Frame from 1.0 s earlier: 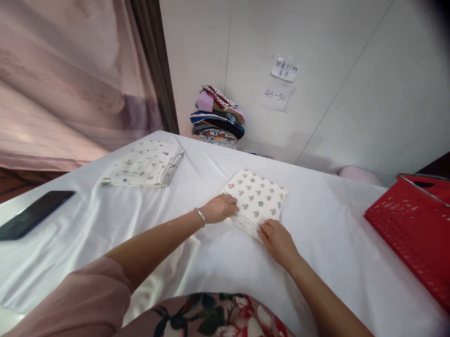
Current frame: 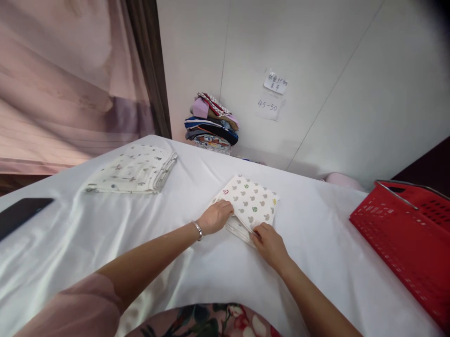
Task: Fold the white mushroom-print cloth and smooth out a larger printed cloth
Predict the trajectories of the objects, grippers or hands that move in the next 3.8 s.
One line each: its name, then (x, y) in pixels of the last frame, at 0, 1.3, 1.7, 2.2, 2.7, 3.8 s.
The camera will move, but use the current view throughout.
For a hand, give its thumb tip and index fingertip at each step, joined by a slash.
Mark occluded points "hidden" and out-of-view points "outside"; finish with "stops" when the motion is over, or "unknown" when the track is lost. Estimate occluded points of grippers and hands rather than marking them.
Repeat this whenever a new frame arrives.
white mushroom-print cloth: (246, 206) (244, 206) (249, 210) (250, 216) stops
left hand: (232, 213)/(232, 217) (234, 229)/(236, 227) (230, 216)/(226, 213) (224, 234)/(219, 235) (223, 242)/(219, 244) (225, 240)/(220, 247)
right hand: (253, 234)/(253, 236) (256, 247)/(252, 245) (256, 248)/(250, 244) (282, 252)/(278, 246) (250, 251)/(245, 244) (232, 237)/(229, 242)

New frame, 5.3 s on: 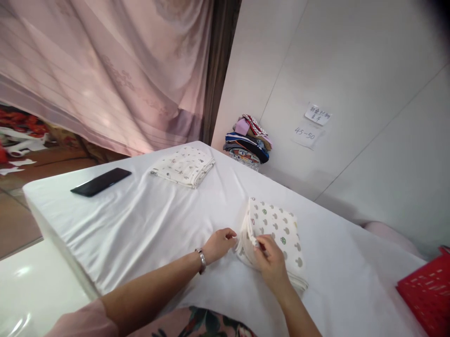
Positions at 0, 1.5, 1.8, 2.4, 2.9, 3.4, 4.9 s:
white mushroom-print cloth: (274, 238) (273, 236) (269, 229) (266, 242) (270, 245) (279, 252) (253, 249)
left hand: (236, 239)/(236, 238) (239, 232)/(238, 235) (243, 235)/(240, 229) (244, 249)/(242, 248) (252, 238)/(241, 222) (242, 235)/(246, 221) (237, 233)/(241, 220)
right hand: (260, 246)/(255, 241) (244, 254)/(236, 250) (281, 251)/(275, 243) (293, 254)/(293, 244) (289, 233)/(294, 229) (294, 232)/(298, 227) (262, 215)/(264, 219)

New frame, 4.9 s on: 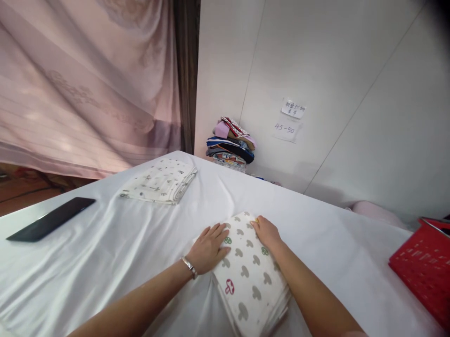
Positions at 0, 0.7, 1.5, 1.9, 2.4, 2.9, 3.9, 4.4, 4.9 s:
white mushroom-print cloth: (247, 262) (246, 265) (250, 267) (251, 267) (249, 271) (255, 270) (240, 242) (245, 239) (244, 239)
left hand: (227, 249)/(230, 232) (241, 253)/(241, 234) (240, 252)/(241, 234) (250, 273)/(251, 248) (251, 277)/(251, 250) (218, 253)/(219, 236) (197, 224)/(199, 217) (201, 226)/(202, 215) (203, 226)/(205, 215)
right hand: (253, 222)/(256, 225) (246, 213)/(251, 217) (269, 236)/(274, 244) (270, 237)/(274, 245) (243, 231)/(244, 216) (269, 242)/(270, 228) (260, 233)/(260, 223) (232, 289)/(227, 262) (235, 294)/(228, 271)

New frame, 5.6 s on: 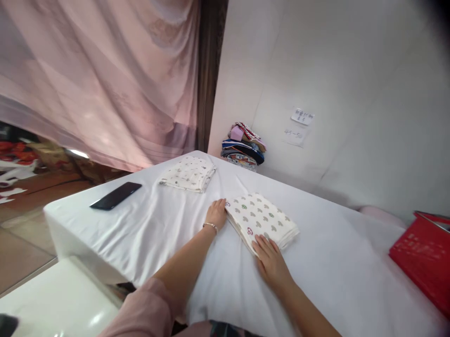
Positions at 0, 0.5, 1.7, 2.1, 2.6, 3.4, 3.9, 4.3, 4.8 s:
white mushroom-print cloth: (261, 220) (259, 215) stops
left hand: (223, 210)/(228, 200) (237, 223)/(247, 215) (274, 253)/(273, 245) (281, 246)/(273, 240) (285, 237)/(280, 232) (288, 239)/(283, 234) (284, 235)/(282, 231) (289, 238)/(283, 231) (286, 235)/(285, 231)
right hand: (260, 257)/(251, 243) (256, 247)/(257, 228) (295, 222)/(294, 226) (299, 227)/(295, 220) (297, 227)/(293, 222) stops

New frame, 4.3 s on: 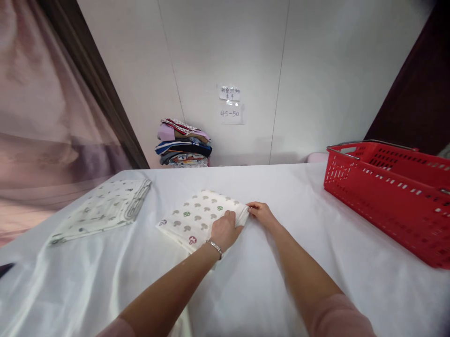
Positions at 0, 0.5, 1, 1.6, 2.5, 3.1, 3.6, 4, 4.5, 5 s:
white mushroom-print cloth: (202, 218) (202, 218) (202, 219) (203, 218) (206, 223) (209, 227) (212, 231) (202, 235) (204, 231) (206, 232)
left hand: (240, 226)/(234, 221) (237, 224)/(235, 220) (237, 225)/(236, 221) (242, 220)/(240, 210) (248, 268)/(244, 237) (171, 229)/(167, 221) (169, 234)/(167, 231) (164, 241)/(161, 235) (161, 243)/(163, 230) (190, 231)/(185, 218)
right hand: (248, 210)/(245, 207) (249, 211)/(244, 208) (249, 210)/(245, 207) (251, 210)/(244, 207) (239, 217)/(236, 208) (240, 217)/(238, 209) (243, 215)/(242, 208) (217, 227)/(214, 215) (198, 260)/(201, 241) (200, 221)/(207, 208)

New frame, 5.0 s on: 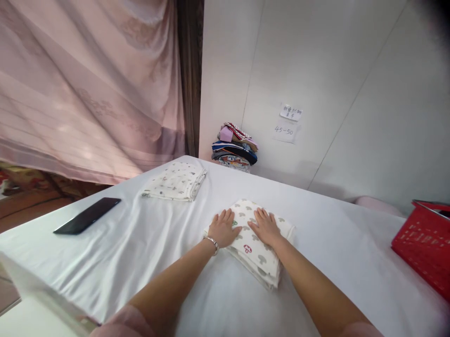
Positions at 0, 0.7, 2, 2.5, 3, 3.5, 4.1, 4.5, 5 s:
left hand: (240, 227)/(235, 214) (238, 225)/(234, 214) (230, 222)/(222, 221) (250, 254)/(254, 243) (282, 263)/(282, 261) (282, 261)/(284, 264) (284, 258)/(283, 258) (283, 259)/(285, 258) (283, 268)/(284, 270)
right hand: (250, 222)/(254, 212) (253, 207)/(254, 203) (258, 228)/(256, 220) (296, 264)/(290, 260) (290, 268)/(289, 267) (291, 267)/(292, 264) (297, 267)/(296, 265) (292, 269)/(289, 268) (291, 268)/(287, 268)

